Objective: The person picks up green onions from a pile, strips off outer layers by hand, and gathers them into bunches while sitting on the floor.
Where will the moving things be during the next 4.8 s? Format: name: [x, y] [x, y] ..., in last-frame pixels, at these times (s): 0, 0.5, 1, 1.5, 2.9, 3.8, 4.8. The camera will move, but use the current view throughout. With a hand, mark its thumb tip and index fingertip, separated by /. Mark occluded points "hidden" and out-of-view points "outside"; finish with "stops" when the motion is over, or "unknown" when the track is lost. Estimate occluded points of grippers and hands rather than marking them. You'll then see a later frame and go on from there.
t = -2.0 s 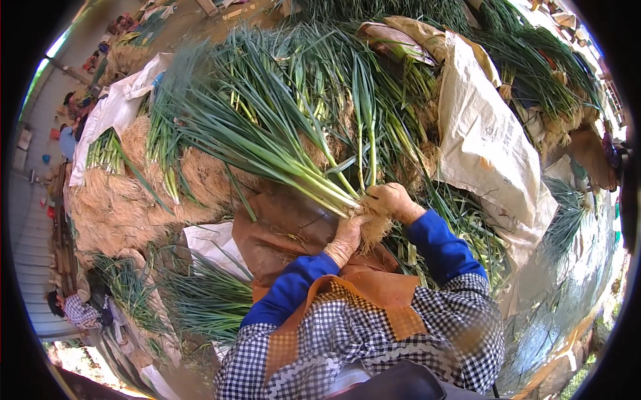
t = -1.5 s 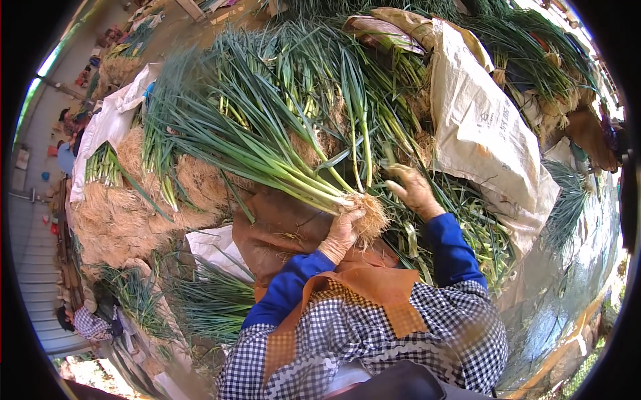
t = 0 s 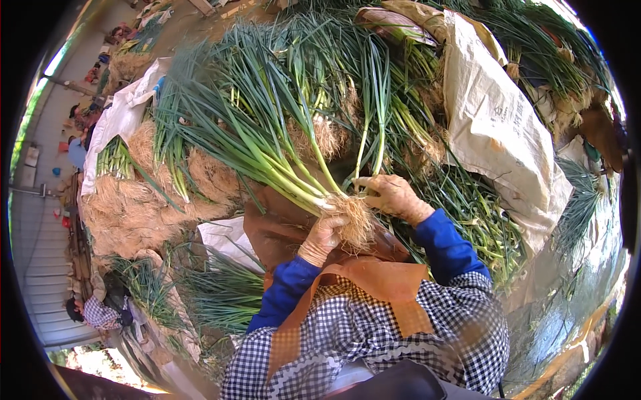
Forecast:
large bunch of green onions: [283, 168] [283, 169] [283, 176] [289, 178] [245, 165] [233, 155] [222, 254]
left hand: [346, 217]/[351, 202] [346, 222]/[355, 201] [341, 234]/[351, 207] [333, 239]/[349, 221] [249, 217]/[262, 187] [247, 208]/[255, 178] [254, 345]/[264, 306]
right hand: [369, 198]/[363, 186] [375, 184]/[373, 169] [380, 200]/[376, 184] [378, 231]/[380, 223] [398, 143]/[395, 140] [332, 256]/[327, 255] [257, 185]/[226, 207]

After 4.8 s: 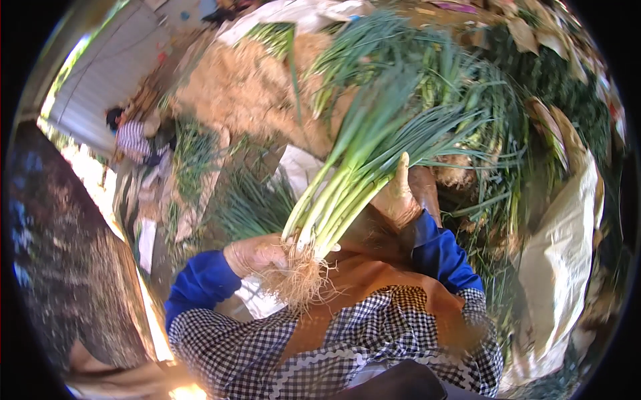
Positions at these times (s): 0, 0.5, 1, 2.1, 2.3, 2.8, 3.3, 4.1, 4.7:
large bunch of green onions: [356, 175] [202, 219] [267, 248] hidden hidden [298, 200] stops
small bunch of green onions: hidden hidden hidden hidden [543, 189] [493, 212] [494, 215] [489, 212] [501, 215]
left hand: [293, 269]/[325, 246] [253, 272]/[256, 249] [322, 272]/[328, 270] [340, 207]/[342, 212] [346, 178]/[347, 182] [456, 255]/[462, 256] [461, 254]/[466, 249] [461, 243]/[463, 248] [469, 241]/[472, 254]
right hand: [408, 155]/[363, 148] [215, 165]/[221, 162] [417, 162]/[404, 161] [533, 227]/[531, 228] [523, 203]/[523, 203] [471, 238]/[465, 236] [493, 227]/[488, 231] [484, 266]/[476, 269] [501, 247]/[492, 243]

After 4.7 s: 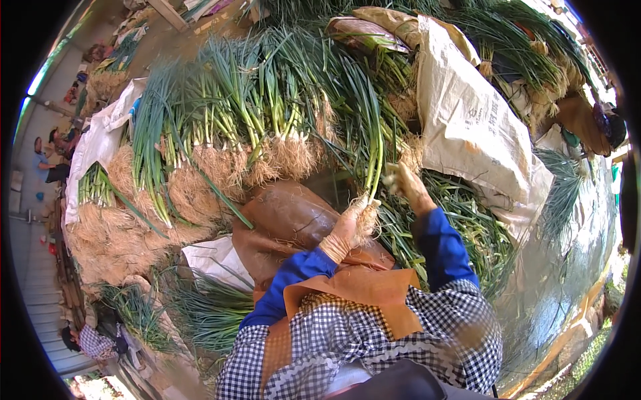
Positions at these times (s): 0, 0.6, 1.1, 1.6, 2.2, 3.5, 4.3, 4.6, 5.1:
small bunch of green onions: [375, 150] [368, 153] [367, 146] [350, 153] [280, 133] [335, 157] stops
left hand: [366, 198]/[380, 204] [356, 200]/[355, 197] [360, 198]/[361, 195] [335, 194]/[346, 197] [319, 183]/[325, 174] [367, 209]/[363, 204] [365, 209]/[362, 204] [362, 207]/[361, 197] [362, 210]/[365, 203]
right hand: [402, 169]/[392, 172] [395, 211]/[399, 217] [362, 154]/[363, 158] [403, 250]/[405, 250] [435, 236]/[438, 230] [413, 237]/[422, 233] [404, 240]/[409, 238] [359, 188]/[368, 186] [390, 179]/[386, 184]

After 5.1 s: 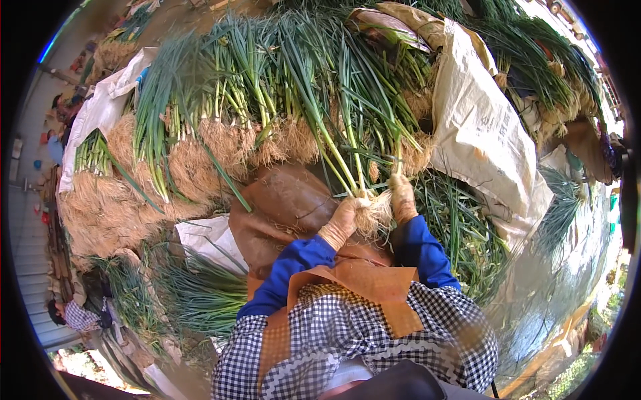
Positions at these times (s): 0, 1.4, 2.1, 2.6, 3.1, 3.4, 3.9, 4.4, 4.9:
right hand: [393, 174]/[389, 179] [370, 158]/[367, 161] [382, 177]/[389, 183] [372, 203]/[374, 213] [387, 150]/[384, 153] [373, 153]/[355, 155] [392, 239]/[398, 236] [371, 198]/[372, 201] [376, 152]/[385, 152]

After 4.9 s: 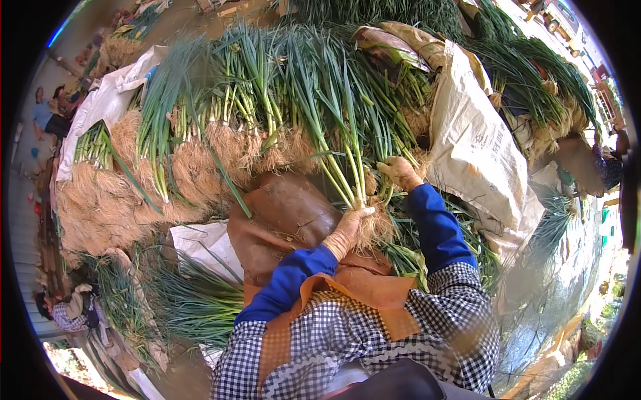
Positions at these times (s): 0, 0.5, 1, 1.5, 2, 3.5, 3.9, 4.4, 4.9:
left hand: [370, 210]/[371, 201] [371, 212]/[371, 207] [374, 211]/[372, 205] [375, 209]/[374, 207] [368, 206]/[365, 201] [367, 207]/[365, 199] [360, 203]/[360, 196] [350, 206]/[358, 206] [360, 212]/[364, 205]
right hand: [378, 165]/[387, 166] [380, 203]/[386, 208] [383, 171]/[386, 170] [395, 176]/[402, 185] [420, 250]/[416, 261] [392, 199]/[392, 202] [389, 170]/[386, 173] [355, 194]/[347, 188] [382, 175]/[370, 182]

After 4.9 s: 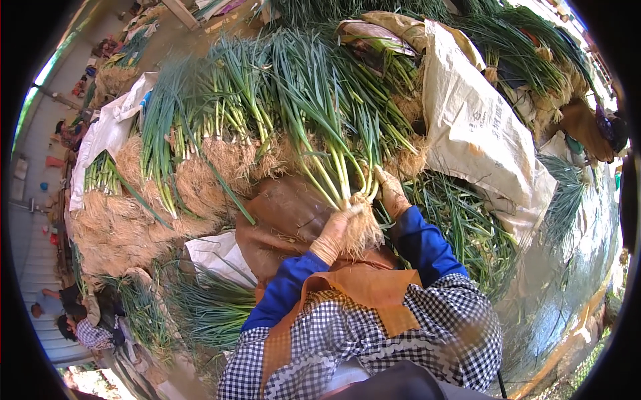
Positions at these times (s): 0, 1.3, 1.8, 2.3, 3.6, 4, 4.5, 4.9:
green onion stalks with roots: hidden hidden hidden hidden [404, 140] [393, 115] [374, 152] [382, 159]
left hand: [361, 206]/[365, 198] [360, 204]/[366, 200] [362, 204]/[364, 193] [353, 196]/[357, 189] [355, 202]/[363, 191] [353, 211]/[363, 190] [372, 214]/[376, 209] [373, 213]/[376, 208]
right hand: [380, 167]/[369, 175] [374, 158]/[361, 159] [368, 151]/[361, 153] [411, 239]/[418, 232] [403, 171]/[399, 173] [396, 143]/[403, 140] [386, 186]/[376, 183] [389, 183]/[398, 189]

